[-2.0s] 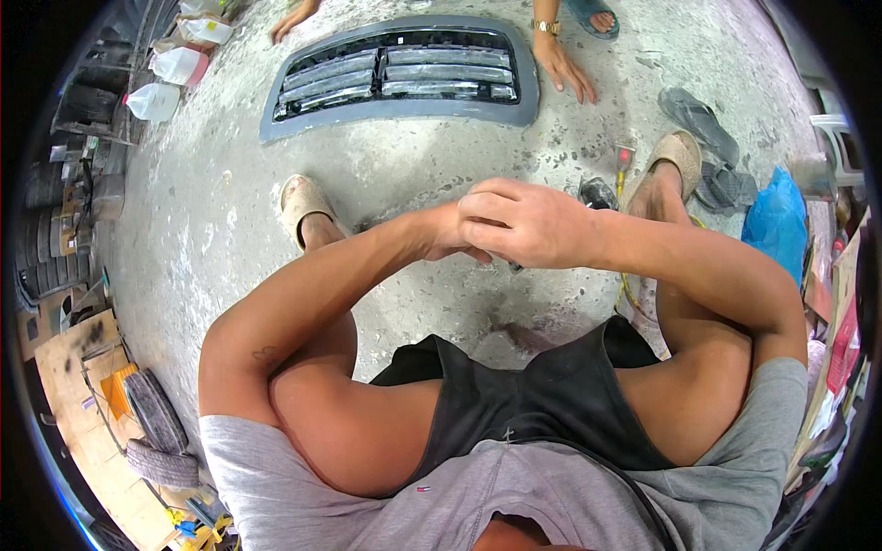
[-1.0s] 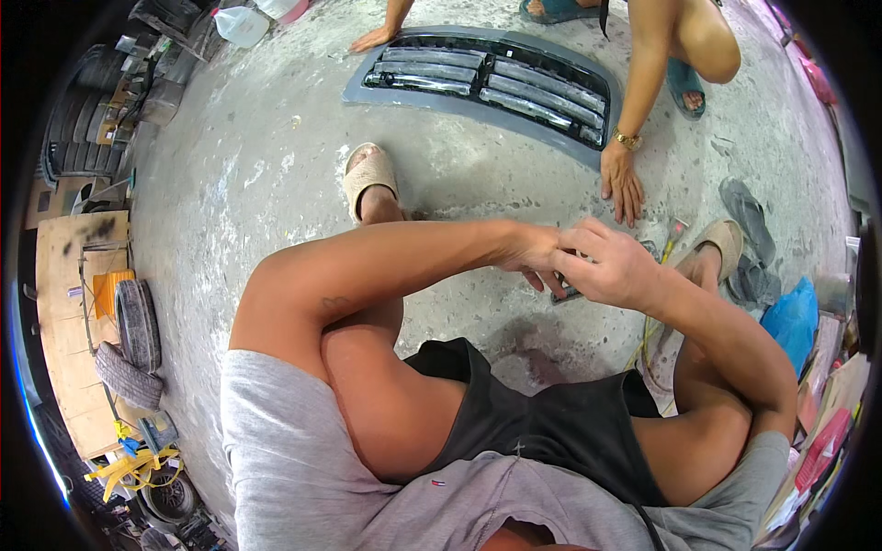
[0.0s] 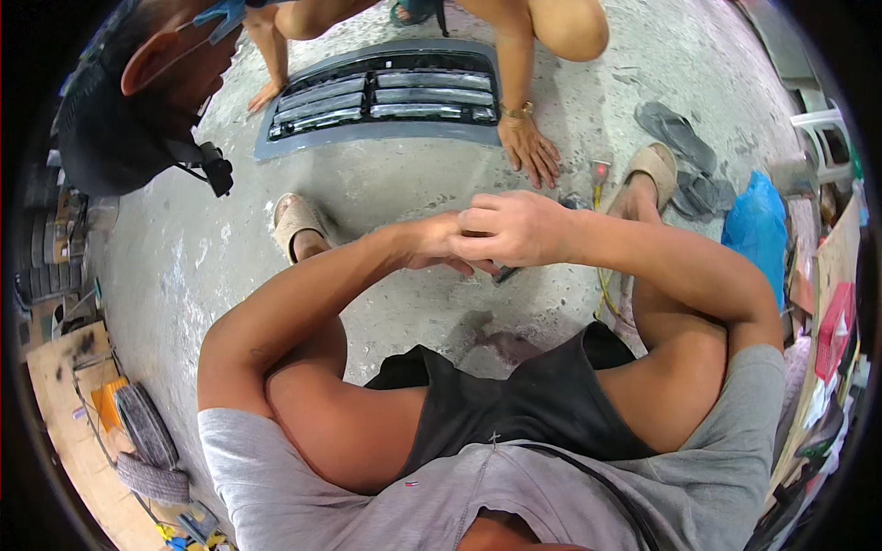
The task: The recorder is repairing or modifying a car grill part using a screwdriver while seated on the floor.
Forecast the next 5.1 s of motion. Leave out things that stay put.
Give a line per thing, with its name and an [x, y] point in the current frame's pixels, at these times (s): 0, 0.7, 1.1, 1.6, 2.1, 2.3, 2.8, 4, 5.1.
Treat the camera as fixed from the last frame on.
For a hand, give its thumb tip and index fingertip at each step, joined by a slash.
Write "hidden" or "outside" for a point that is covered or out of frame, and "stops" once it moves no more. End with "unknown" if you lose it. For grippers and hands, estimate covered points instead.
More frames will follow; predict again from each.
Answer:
thin metal screwdriver: hidden hidden hidden [496, 221] [424, 227] [427, 223] [431, 227] [429, 229] [413, 233]
left hand: [498, 251]/[507, 243] [500, 247]/[505, 248] [503, 254]/[507, 258] [500, 234]/[502, 246] [427, 237]/[409, 237] [427, 230]/[413, 232] [431, 237]/[414, 238] [429, 238]/[413, 239] [420, 242]/[402, 244]
right hand: [485, 253]/[460, 249] [481, 249]/[462, 246] [485, 255]/[438, 217] [502, 237]/[502, 214] [573, 221]/[574, 208] [565, 217]/[565, 203] stops

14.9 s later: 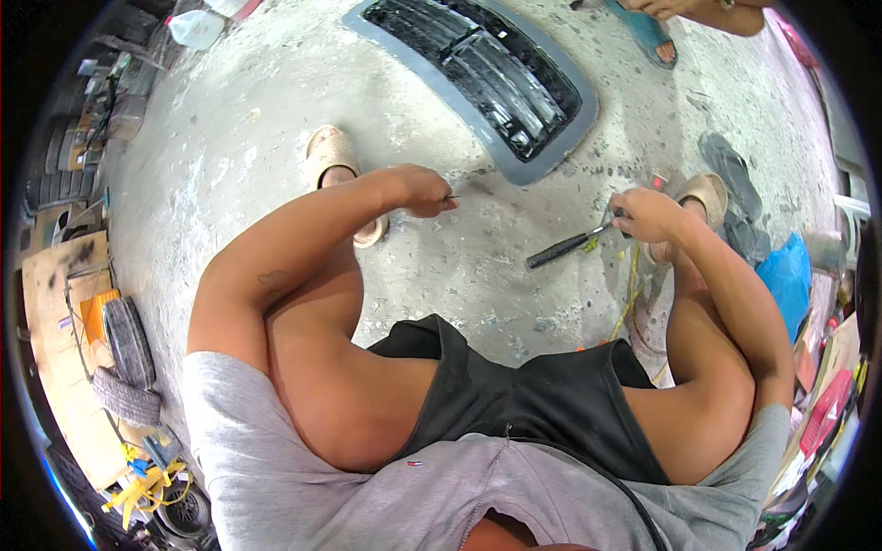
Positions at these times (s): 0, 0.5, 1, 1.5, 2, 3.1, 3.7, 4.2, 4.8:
thin metal screwdriver: [451, 198] [454, 199] [454, 198] [455, 193] [446, 197] [440, 199] [450, 218] [472, 203] [524, 149]
left hand: [456, 207]/[434, 206] [456, 208]/[438, 205] [458, 207]/[437, 204] [453, 206]/[436, 203] [449, 206]/[431, 205] [451, 205]/[432, 206] [455, 222]/[435, 227] [504, 191]/[487, 211] [537, 92]/[546, 117]
right hand: [617, 224]/[618, 213] [618, 225]/[621, 215] [617, 224]/[619, 214] [619, 225]/[621, 214] [615, 226]/[618, 216] [629, 136]/[620, 127] [590, 112]/[588, 108] [587, 101]/[589, 95] [563, 139]/[575, 142]

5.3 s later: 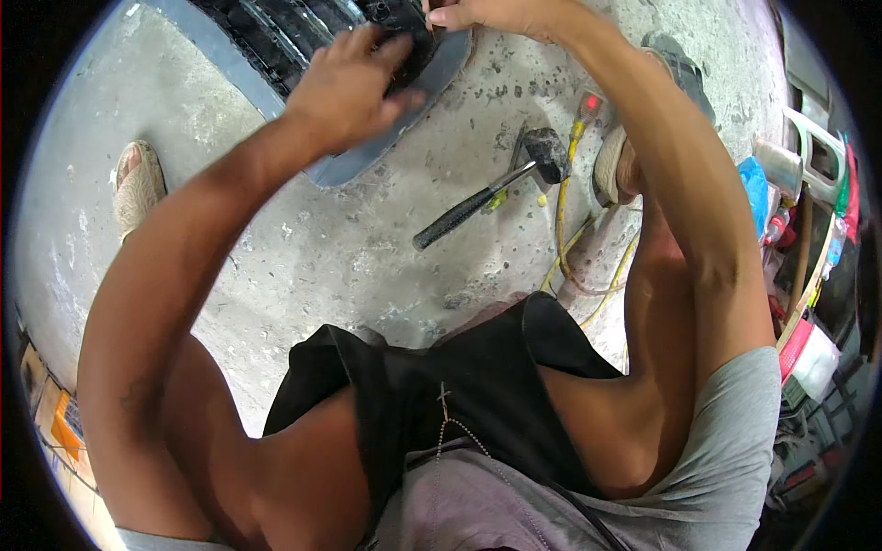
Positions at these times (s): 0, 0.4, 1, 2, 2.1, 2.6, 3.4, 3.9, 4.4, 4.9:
thin metal screwdriver: [427, 15] [427, 24] [427, 40] [414, 35] [421, 39] [422, 24] [490, 79] [543, 134] [626, 225] [580, 228]
left hand: [407, 91]/[401, 31] [374, 146]/[412, 72] [395, 154]/[408, 76] [369, 143]/[410, 70] [370, 139]/[411, 70] [365, 140]/[406, 71] [369, 139]/[409, 70] [109, 164]/[125, 109] [139, 247]/[135, 219] [405, 63]/[407, 12]
right hand: [426, 20]/[420, 14] [419, 19]/[420, 15] [427, 22]/[437, 16] [418, 33]/[419, 31] [427, 43]/[425, 41] [422, 15]/[417, 13] [459, 39]/[466, 38] [520, 153]/[520, 147] [624, 220]/[598, 197] [560, 207]/[546, 185]

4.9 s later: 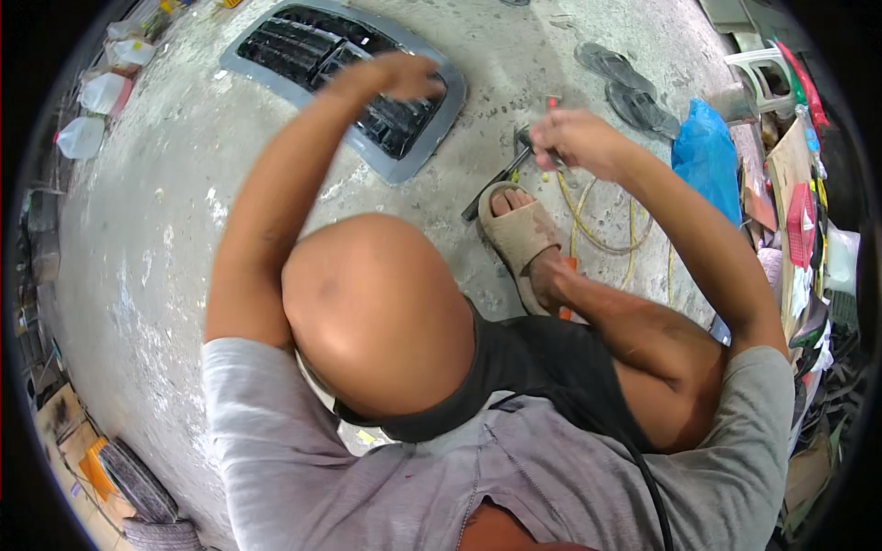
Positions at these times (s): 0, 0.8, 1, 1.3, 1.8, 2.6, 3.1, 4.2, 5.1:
thin metal screwdriver: [554, 149] [501, 117] [491, 112] [459, 99] [471, 106] [488, 117] hidden hidden hidden
left hand: [431, 96]/[424, 72] [416, 133]/[406, 95] [434, 143]/[392, 94] [440, 144]/[393, 99] [434, 141]/[394, 99] [444, 138]/[401, 97] [438, 146]/[391, 103] [434, 142]/[395, 103] [441, 134]/[398, 96]
right hand: [534, 136]/[525, 134] [466, 90]/[469, 100] [444, 96]/[454, 107] [452, 99]/[464, 106] [454, 101]/[463, 105] [457, 102]/[458, 109] [470, 108]/[451, 101] [454, 104]/[454, 101] [477, 95]/[470, 96]

